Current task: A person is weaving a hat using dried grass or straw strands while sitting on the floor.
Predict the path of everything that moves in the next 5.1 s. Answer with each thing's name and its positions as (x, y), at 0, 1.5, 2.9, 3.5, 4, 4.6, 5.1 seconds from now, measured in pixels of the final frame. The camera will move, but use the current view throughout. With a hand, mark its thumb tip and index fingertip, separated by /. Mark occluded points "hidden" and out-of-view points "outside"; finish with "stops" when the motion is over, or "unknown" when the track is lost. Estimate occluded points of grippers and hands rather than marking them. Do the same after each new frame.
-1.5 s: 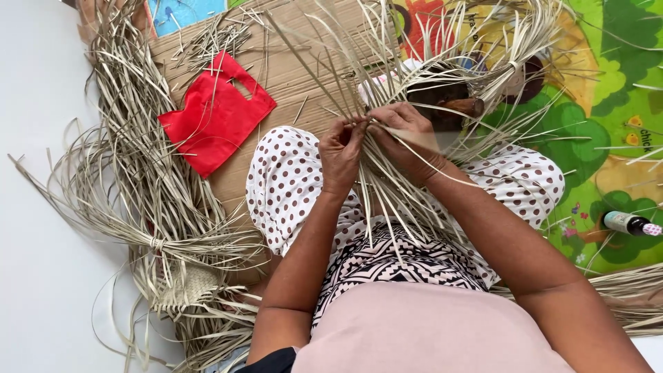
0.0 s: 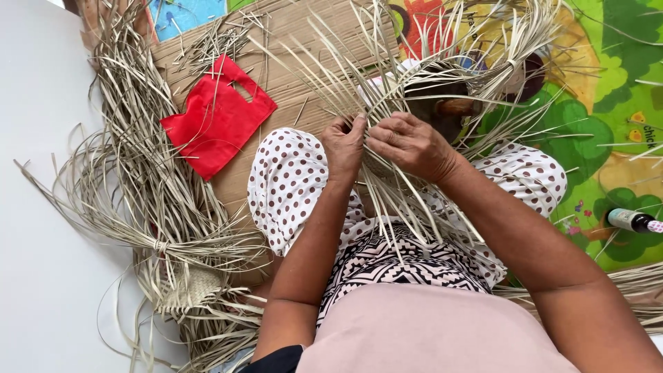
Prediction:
partly woven straw hat on a wooden mold: (416, 119) (423, 124) (419, 120) (439, 140) (424, 125) stops
left hand: (362, 117)/(363, 124) (370, 115)/(369, 129) (369, 117)/(370, 120) (395, 155)/(383, 146) (395, 143)/(381, 143) (400, 163)/(390, 158) (387, 119)/(376, 113)
right hand: (372, 137)/(369, 139) (401, 175)/(400, 172) (623, 285)/(619, 270) (448, 123)/(453, 99) (417, 152)/(425, 150) (459, 105)/(446, 111) (424, 110)/(418, 95)

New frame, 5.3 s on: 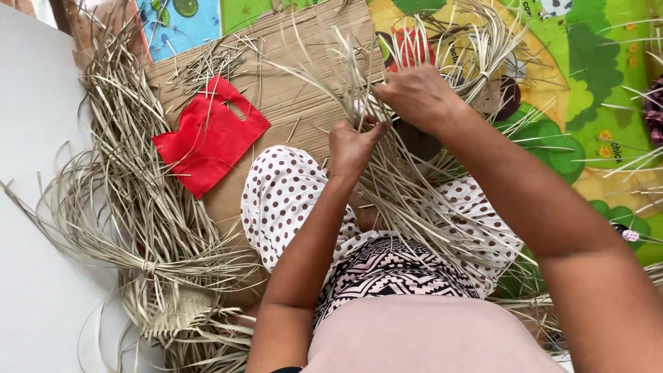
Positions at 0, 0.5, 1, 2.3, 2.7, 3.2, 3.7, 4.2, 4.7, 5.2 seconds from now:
partly woven straw hat on a wooden mold: (406, 140) (409, 129) (407, 133) (406, 126) (402, 130) stops
left hand: (389, 127)/(378, 126) (384, 117)/(378, 117) (378, 119)/(372, 115) (352, 124)/(358, 141) (340, 156)/(340, 148) (336, 160)/(340, 156) (336, 161)/(342, 154) (337, 157)/(344, 152) (339, 153)/(347, 147) (339, 158)/(342, 158)
right hand: (390, 92)/(390, 93) (418, 79)/(425, 77) (421, 115)/(437, 115) (313, 191)/(311, 193) (303, 205)/(300, 205) (419, 127)/(397, 94) (384, 158)/(358, 136) (334, 151)/(333, 140) (337, 144)/(334, 141) (337, 143)/(334, 138)

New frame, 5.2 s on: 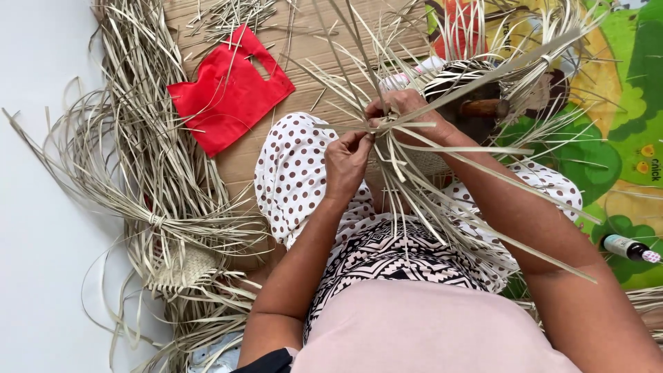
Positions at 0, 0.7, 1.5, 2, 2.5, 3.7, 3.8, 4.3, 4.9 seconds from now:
left hand: (371, 139)/(374, 139) (375, 133)/(375, 126) (375, 128)/(377, 123) (372, 124)/(375, 123) (378, 127)/(378, 124) (390, 118)/(394, 119) (396, 116)/(399, 117) (390, 118)/(391, 116) (387, 119)/(387, 119)
right hand: (371, 123)/(368, 116) (370, 126)/(371, 122) (371, 110)/(365, 111) (377, 138)/(379, 138) (373, 127)/(383, 123) (386, 102)/(382, 104) (376, 93)/(368, 90) (391, 133)/(392, 131) (382, 103)/(379, 101)

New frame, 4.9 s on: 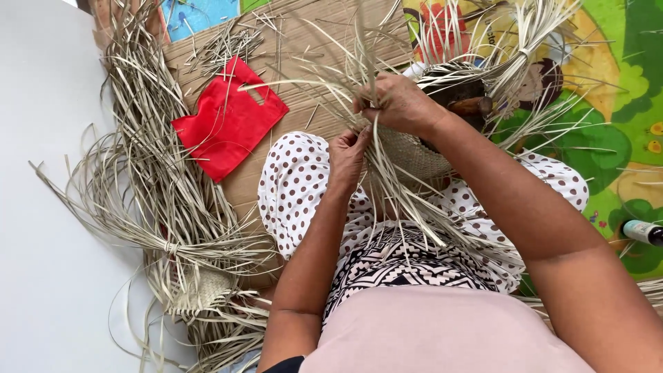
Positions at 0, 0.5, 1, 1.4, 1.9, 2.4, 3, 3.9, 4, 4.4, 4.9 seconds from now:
left hand: (374, 127)/(375, 127) (374, 127)/(374, 125) (379, 126)/(379, 128) (379, 120)/(378, 115) (382, 119)/(382, 121) (375, 120)/(372, 124) (382, 115)/(380, 119) (389, 114)/(382, 115) (394, 109)/(390, 110) (385, 113)/(376, 109) (392, 97)/(384, 94)
right hand: (365, 113)/(363, 112) (371, 119)/(374, 119) (369, 110)/(369, 108) (380, 120)/(376, 118) (360, 95)/(355, 96) (388, 106)/(381, 104) (395, 121)/(389, 120) (399, 107)/(392, 107) (388, 104)/(380, 96) (389, 103)/(390, 101) (393, 117)/(391, 104)

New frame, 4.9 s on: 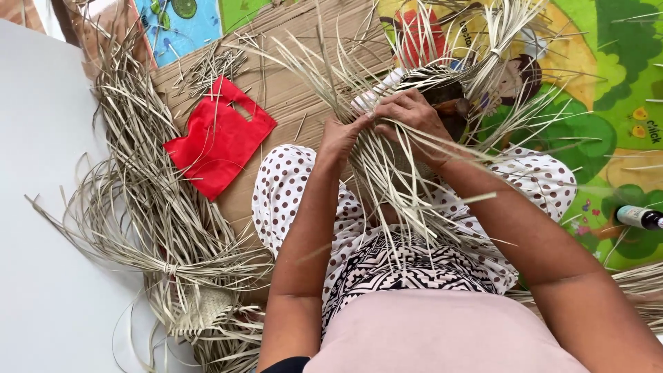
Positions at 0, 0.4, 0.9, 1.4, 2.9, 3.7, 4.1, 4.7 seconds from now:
left hand: (371, 107)/(364, 105) (368, 113)/(362, 111) (365, 121)/(358, 117) (374, 109)/(369, 106) (381, 108)/(374, 112) (379, 105)/(372, 105) (376, 106)/(376, 109) (388, 105)/(381, 101)
right hand: (375, 126)/(371, 113) (381, 118)/(383, 114) (377, 104)/(374, 100) (364, 104)/(367, 100) (359, 82)/(351, 76) (391, 120)/(387, 111) (391, 109)/(388, 106) (376, 87)/(380, 87)

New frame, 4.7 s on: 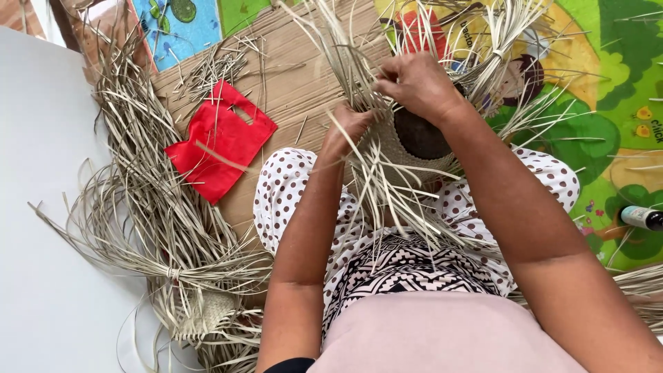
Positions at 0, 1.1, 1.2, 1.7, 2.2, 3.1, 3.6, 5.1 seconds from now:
left hand: (387, 108)/(381, 103) (387, 109)/(358, 98) (388, 110)/(380, 100) (389, 108)/(380, 102) (391, 105)/(382, 106) (391, 103)/(388, 97) (389, 96)/(376, 96) (379, 101)/(377, 115)
right hand: (375, 89)/(379, 90) (384, 102)/(384, 103) (383, 100)/(384, 104) (377, 91)/(376, 87) (403, 93)/(399, 95) (404, 89)/(397, 92) (401, 92)/(394, 96) (401, 114)/(387, 99)

